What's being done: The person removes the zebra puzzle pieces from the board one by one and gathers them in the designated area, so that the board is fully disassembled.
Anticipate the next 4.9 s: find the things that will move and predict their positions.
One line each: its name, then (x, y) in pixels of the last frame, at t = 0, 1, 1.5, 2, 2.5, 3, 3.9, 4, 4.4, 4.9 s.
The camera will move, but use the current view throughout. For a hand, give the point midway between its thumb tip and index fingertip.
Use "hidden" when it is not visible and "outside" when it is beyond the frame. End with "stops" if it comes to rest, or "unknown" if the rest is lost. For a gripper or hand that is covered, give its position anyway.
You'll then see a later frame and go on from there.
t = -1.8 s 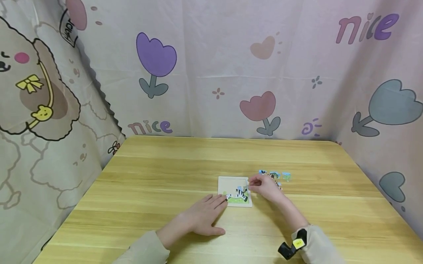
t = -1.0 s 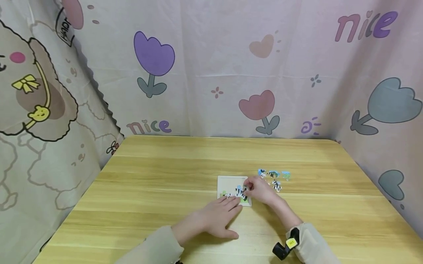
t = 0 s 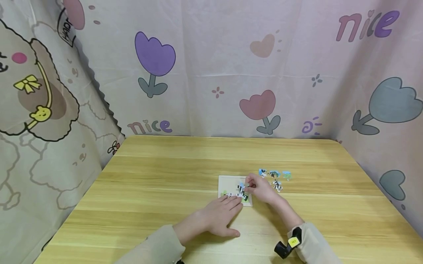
blue striped zebra puzzle piece: (243, 188) (290, 186) stops
left hand: (239, 221) (237, 222) (228, 222) unknown
right hand: (242, 189) (289, 186) (290, 187) (290, 186) (272, 178) (239, 184) (228, 198) (228, 198) (228, 197) (229, 194)

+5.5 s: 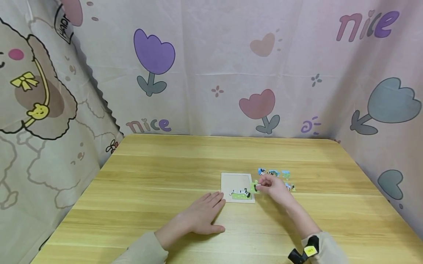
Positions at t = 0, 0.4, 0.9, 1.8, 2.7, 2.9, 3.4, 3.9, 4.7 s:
green corner puzzle piece with hoof: (256, 186) (268, 192) (265, 195) stops
grass and zebra belly puzzle piece: (237, 195) (237, 195) (237, 195) (237, 195) (236, 195) (237, 195) (236, 194) (237, 194) (261, 189)
right hand: (254, 189) (266, 194) (263, 196) (260, 184) (236, 196) (237, 197) (237, 197) (237, 195) (263, 191)

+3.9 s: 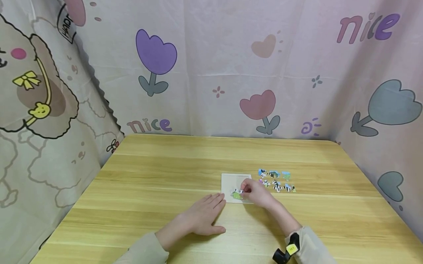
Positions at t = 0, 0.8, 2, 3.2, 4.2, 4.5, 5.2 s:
grass and zebra belly puzzle piece: (237, 194) (262, 189) (277, 198) hidden hidden hidden (276, 197)
zebra hind leg puzzle piece: (247, 194) (247, 194) (247, 194) (247, 194) (246, 193) (249, 193) (283, 193)
right hand: (238, 196) (263, 191) (278, 199) (245, 193) (243, 195) (245, 192) (281, 192)

